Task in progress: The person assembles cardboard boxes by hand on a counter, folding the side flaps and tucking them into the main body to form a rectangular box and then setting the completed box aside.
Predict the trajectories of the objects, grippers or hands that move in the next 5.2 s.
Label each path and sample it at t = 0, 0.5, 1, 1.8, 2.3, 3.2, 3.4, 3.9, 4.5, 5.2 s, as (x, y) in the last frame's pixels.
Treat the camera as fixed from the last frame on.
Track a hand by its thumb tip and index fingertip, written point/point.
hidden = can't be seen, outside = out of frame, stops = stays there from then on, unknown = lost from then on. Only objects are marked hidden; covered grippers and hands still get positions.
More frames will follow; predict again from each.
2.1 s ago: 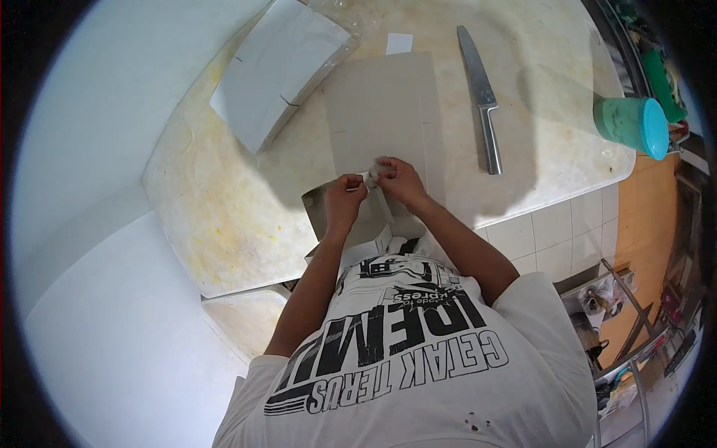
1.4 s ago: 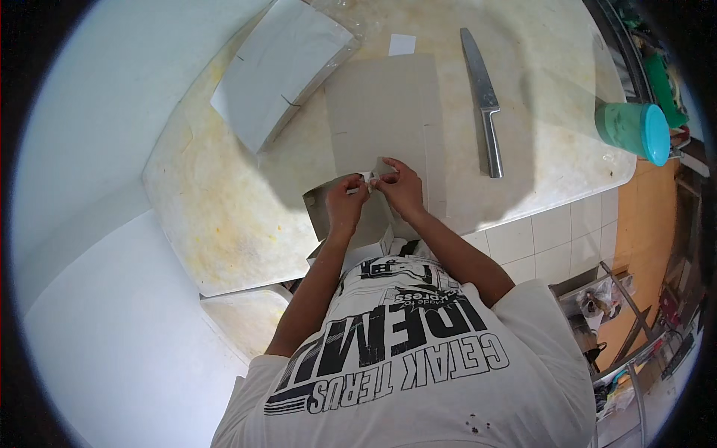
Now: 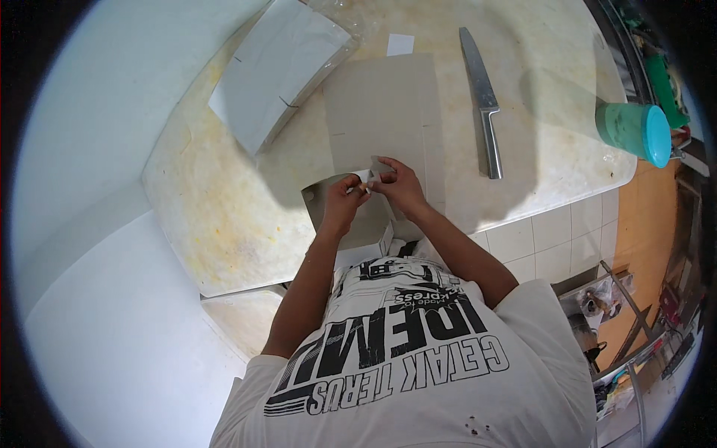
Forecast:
white cardboard box with lid: (350, 217) (352, 216) (350, 218) (348, 215) (350, 215) (327, 201) (321, 200) (321, 228) (302, 227) (303, 226)
left hand: (365, 181)/(365, 186) (363, 178)/(362, 175) (362, 179)/(365, 176) (370, 182)/(370, 183) (362, 181)/(366, 179) (369, 184)/(373, 180) (362, 205)/(369, 199) (359, 221)/(363, 215) (337, 235)/(333, 228) (340, 235)/(339, 229)
right hand: (369, 182)/(380, 158) (371, 180)/(382, 154) (373, 177)/(379, 173) (380, 183)/(384, 168) (373, 180)/(378, 160) (388, 184)/(376, 186) (377, 208)/(367, 205) (372, 233)/(365, 231) (348, 227)/(344, 226) (352, 226)/(347, 224)

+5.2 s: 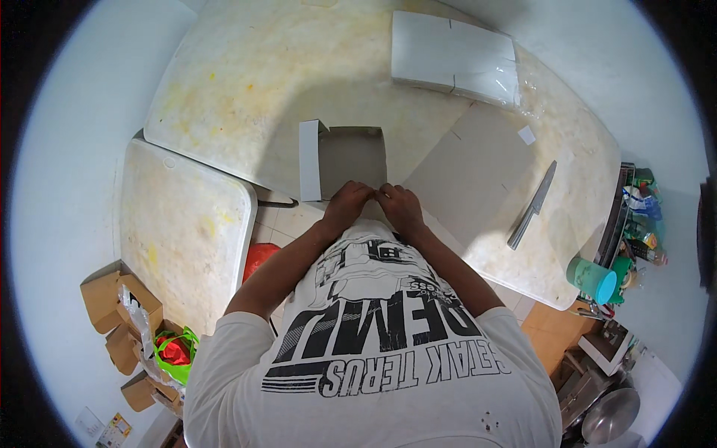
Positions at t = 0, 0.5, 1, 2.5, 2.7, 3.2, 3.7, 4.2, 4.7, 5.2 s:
white cardboard box with lid: (343, 161) (344, 162) (394, 162) (415, 171) (411, 171) (412, 175) (403, 206) (405, 193) (397, 205) (400, 206)
left hand: (368, 196)/(372, 192) (372, 198)/(374, 196) (368, 198)/(372, 197) (419, 181)/(401, 146) (393, 171)/(391, 141) (382, 161)/(376, 131) (374, 181)/(385, 174) (378, 170)/(382, 164) (368, 182)/(383, 170) (355, 201)/(356, 182)
right hand: (383, 199)/(379, 194) (387, 198)/(383, 194) (431, 167)/(434, 155) (418, 203)/(425, 186) (442, 195)/(451, 182) (436, 211)/(444, 181) (420, 231)/(440, 207) (441, 203)/(449, 189) (441, 216)/(439, 199) (437, 224)/(434, 203)

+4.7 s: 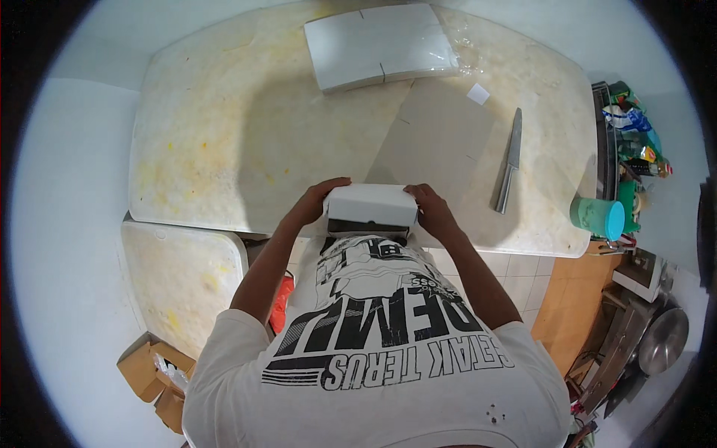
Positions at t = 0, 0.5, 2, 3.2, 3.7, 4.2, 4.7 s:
white cardboard box with lid: (371, 208) (374, 209) (360, 159) (358, 173) (349, 175) (235, 293) (223, 347)
left hand: (337, 195)/(348, 179) (329, 218)/(326, 199) (368, 195)/(366, 165) (357, 204)/(349, 164) (341, 206)/(340, 195) (237, 304)/(236, 298) (216, 324)/(213, 342)
right hand: (418, 204)/(410, 189) (416, 214)/(407, 195) (387, 187)/(380, 193) (373, 216)/(367, 178) (385, 187)/(408, 156) (332, 244)/(328, 225) (374, 244)/(374, 233)

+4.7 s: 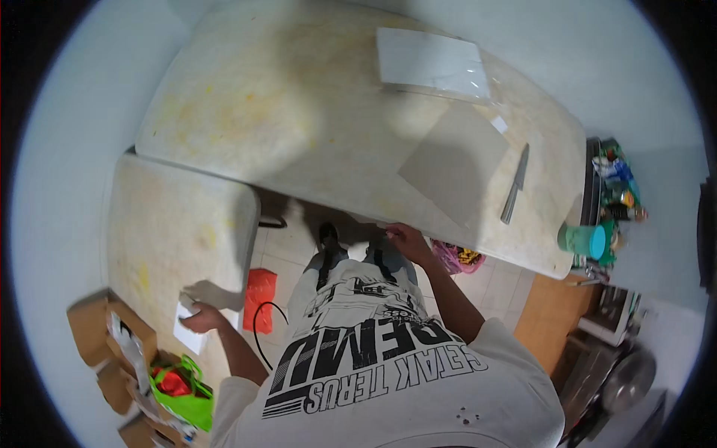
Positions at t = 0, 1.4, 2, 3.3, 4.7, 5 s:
flat grey and white cardboard box blank: (455, 164) (457, 161) (484, 149) (403, 158) stops
folded grey cardboard piece with holes: hidden hidden (448, 190) (514, 182) stops
left hand: (191, 298)/(183, 317) (407, 210)/(426, 200) (436, 170)/(434, 165) (390, 216)/(399, 209) (328, 213)/(336, 205) (328, 213)/(332, 206)
right hand: (388, 236)/(389, 227) (441, 210)/(436, 218) (455, 186)/(449, 182) (418, 199)/(423, 194) (418, 217)/(407, 205) (416, 203)/(406, 192)

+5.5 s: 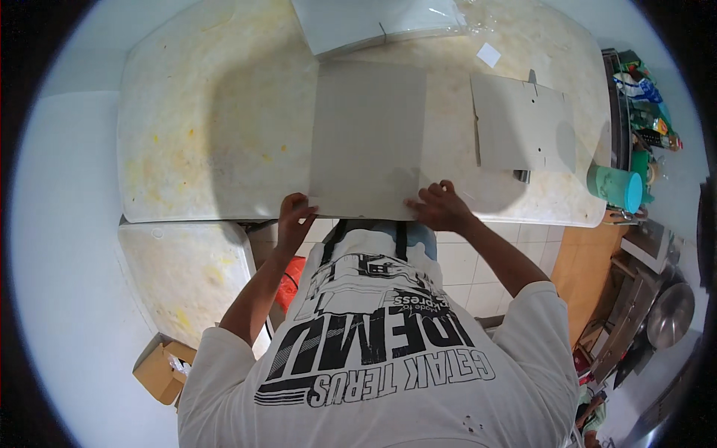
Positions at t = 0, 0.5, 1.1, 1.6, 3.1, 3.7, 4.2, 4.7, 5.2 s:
flat grey and white cardboard box blank: (367, 139) (370, 137) (347, 154) (318, 165) (368, 148) (362, 145) (355, 138) (366, 152) (374, 154)
left hand: (315, 214)/(313, 208) (313, 208)/(313, 201) (256, 189)/(247, 192) (276, 215)/(269, 206) (358, 152)/(331, 141) (338, 147)/(311, 140) (363, 172)/(368, 162) (389, 175)/(379, 139) unknown
right hand: (420, 216)/(410, 201) (414, 215)/(412, 196) (379, 151)/(376, 125) (360, 171)/(343, 152) (358, 126)/(346, 99) (380, 117)/(396, 87) (455, 113)/(434, 111) (400, 119)/(418, 113) (402, 113)/(417, 108)

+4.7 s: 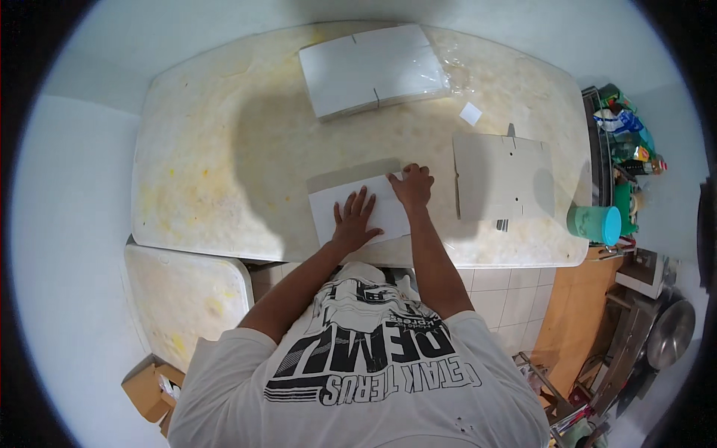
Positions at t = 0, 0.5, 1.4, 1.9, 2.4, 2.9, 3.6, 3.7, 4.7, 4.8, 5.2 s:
right hand: (389, 177)/(405, 171) (392, 171)/(405, 166) (381, 180)/(381, 160) (377, 182)/(382, 170) (373, 183)/(379, 170) (378, 188)/(378, 170) (369, 194)/(373, 165) (370, 193)/(375, 164) (371, 194)/(375, 165) (372, 194)/(376, 166) (380, 177)/(374, 162)

